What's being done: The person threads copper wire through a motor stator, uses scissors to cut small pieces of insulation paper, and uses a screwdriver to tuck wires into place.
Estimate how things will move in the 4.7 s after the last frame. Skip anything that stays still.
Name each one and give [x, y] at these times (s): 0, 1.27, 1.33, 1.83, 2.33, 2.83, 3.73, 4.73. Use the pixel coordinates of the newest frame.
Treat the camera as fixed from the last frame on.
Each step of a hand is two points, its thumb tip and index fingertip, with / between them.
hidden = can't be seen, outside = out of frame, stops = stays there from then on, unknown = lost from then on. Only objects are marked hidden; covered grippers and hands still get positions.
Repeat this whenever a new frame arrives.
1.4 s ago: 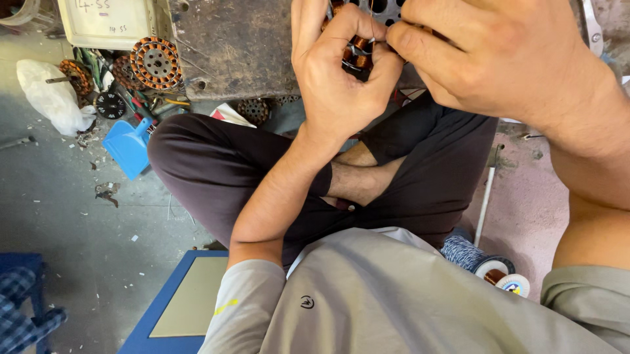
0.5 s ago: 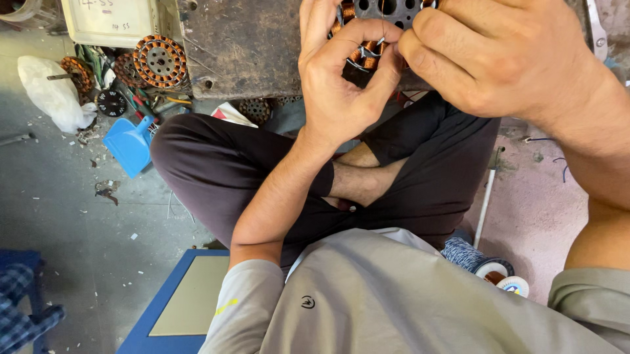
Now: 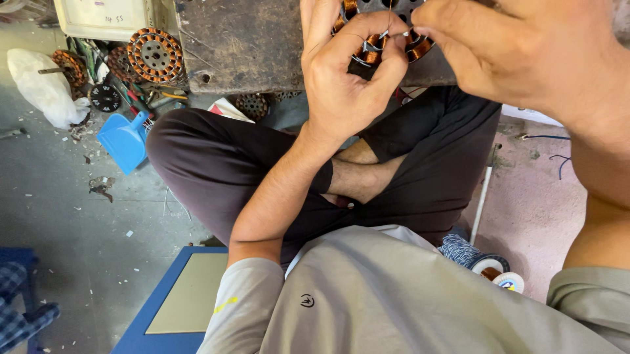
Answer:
copper-wound motor stator: [388, 15] [387, 17] [386, 17] [390, 17] [394, 15] [399, 8] [409, 6] [402, 11]
left hand: [394, 42]/[395, 30] [397, 40]/[396, 26] [399, 38]/[398, 28] [400, 44]/[400, 33] [398, 46]/[398, 35] [412, 39]/[415, 13] [434, 41]/[432, 29] [434, 51]/[434, 40]
right hand: [458, 30]/[441, 26] [434, 53]/[443, 46] [438, 42]/[447, 35] [435, 26]/[447, 18] [436, 31]/[451, 24] [448, 52]/[463, 40] [462, 56]/[473, 46] [457, 68]/[467, 62]

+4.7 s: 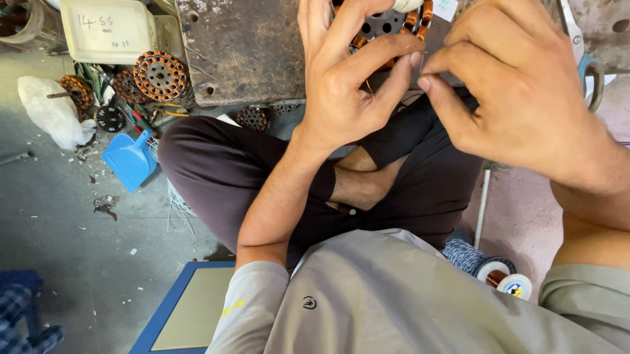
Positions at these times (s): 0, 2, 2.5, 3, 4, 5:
copper-wound motor stator: [382, 22] hidden outside outside stops
left hand: [416, 57]/[414, 47] [199, 26]/[205, 19] [214, 1]/[216, 7] [187, 11]/[187, 8] [172, 133]/[63, 152] [197, 58]/[63, 62]

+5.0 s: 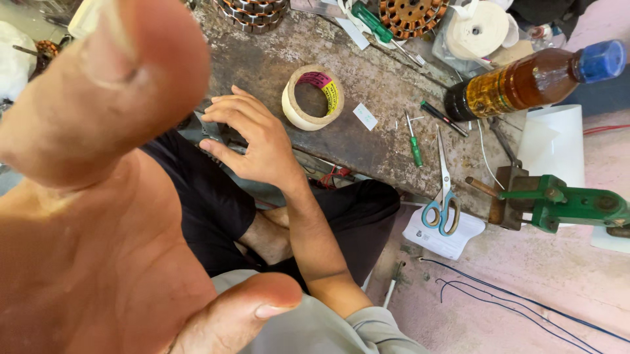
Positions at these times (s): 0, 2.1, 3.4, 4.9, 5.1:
copper-wound motor stator: [159, 85] [159, 85] [126, 58] [310, 97] [305, 96]
right hand: [204, 145]/[208, 120] [210, 137]/[213, 115] [209, 144]/[212, 119] [286, 139]/[335, 69] [286, 139]/[335, 71]

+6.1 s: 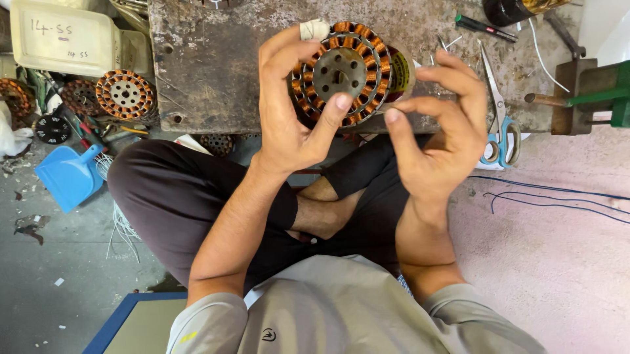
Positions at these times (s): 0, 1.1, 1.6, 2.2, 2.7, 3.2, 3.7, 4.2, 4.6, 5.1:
copper-wound motor stator: [341, 76] [355, 85] [349, 89] [349, 89] [356, 89] [360, 77] [364, 71] [362, 71] [345, 60] [313, 57]
thin copper wire: [379, 111] [377, 80] [363, 79] [375, 85] [396, 84] [399, 76] [394, 140] [393, 141] [342, 130] [273, 115]
left hand: [350, 95]/[323, 57] [349, 86]/[336, 82] [339, 78]/[330, 71] [346, 87]/[336, 68] [386, 90]/[380, 79] [366, 72]/[360, 66] [354, 79]/[356, 73] [363, 78]/[360, 73] [341, 60]/[333, 60] [292, 52]/[281, 57]
right hand: [389, 113]/[401, 114] [388, 96]/[392, 74] [379, 96]/[387, 71] [386, 85]/[408, 35] [405, 79]/[448, 67] [405, 75]/[438, 62] [408, 83]/[421, 64] [389, 94]/[403, 66] [371, 82]/[383, 49] [325, 68]/[340, 44]

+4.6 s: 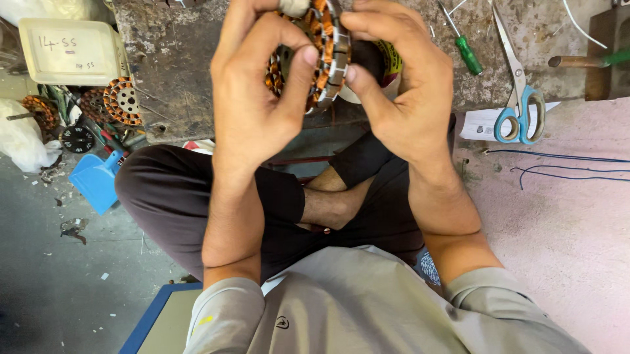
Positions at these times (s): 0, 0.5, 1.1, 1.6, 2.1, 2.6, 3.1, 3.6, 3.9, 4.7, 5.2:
copper-wound motor stator: [310, 51] [268, 54] [270, 58] [275, 61] [279, 60] [286, 74] stops
thin copper wire: [322, 127] [244, 120] [238, 96] [246, 123] [331, 46] [242, 98] [277, 81] [239, 90] [231, 80] [273, 62] [280, 60]
left hand: [310, 50]/[298, 51] [255, 48]/[243, 55] [250, 50]/[222, 21] [240, 69]/[221, 21] [219, 92]/[282, 44] [233, 59]/[246, 23] [271, 86]/[260, 83] [224, 92]/[202, 98] [218, 88]/[193, 73] [255, 65]/[252, 68] [264, 69]/[257, 65]
right hand: [351, 68]/[355, 30] [290, 62]/[297, 34] [291, 71]/[299, 48] [305, 61]/[308, 56] [386, 47]/[389, 44] [399, 42]/[423, 29] [379, 101]/[407, 77] [274, 89]/[267, 68] [248, 84]/[245, 70] [305, 55]/[302, 59] [299, 45]/[309, 51]

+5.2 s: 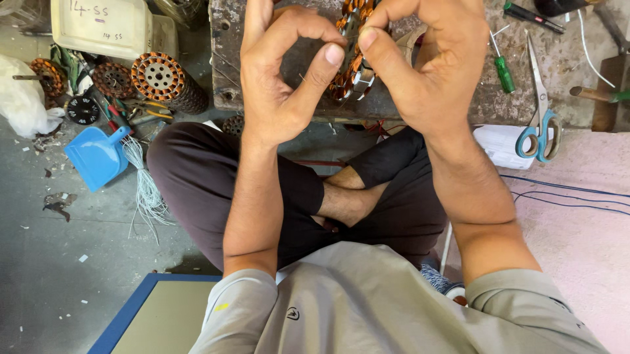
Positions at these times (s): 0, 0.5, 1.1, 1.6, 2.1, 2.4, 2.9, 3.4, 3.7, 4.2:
copper-wound motor stator: [354, 51] [354, 51] [354, 51] [365, 64] [355, 62] [350, 62] [369, 59] [361, 63] [358, 60] [373, 30]
thin copper wire: [352, 41] [332, 65] [339, 68] [337, 115] [309, 119] [310, 113] [327, 108] [400, 71] [398, 78] [279, 91]
left hand: [338, 46]/[331, 41] [331, 51]/[321, 49] [328, 60]/[323, 59] [342, 66]/[342, 56] [334, 77]/[315, 55] [325, 87]/[314, 63] [336, 90]/[324, 54] [365, 114]/[363, 54] [361, 111]/[361, 46] [290, 123]/[296, 0]
right hand: [370, 32]/[380, 39] [424, 14]/[442, 8] [457, 74]/[468, 72] [385, 80]/[396, 67] [365, 77]/[377, 69] [368, 77]/[378, 69] [379, 73]/[389, 69] [445, 74]/[449, 88] [455, 81]/[457, 88] [539, 50]/[550, 52]

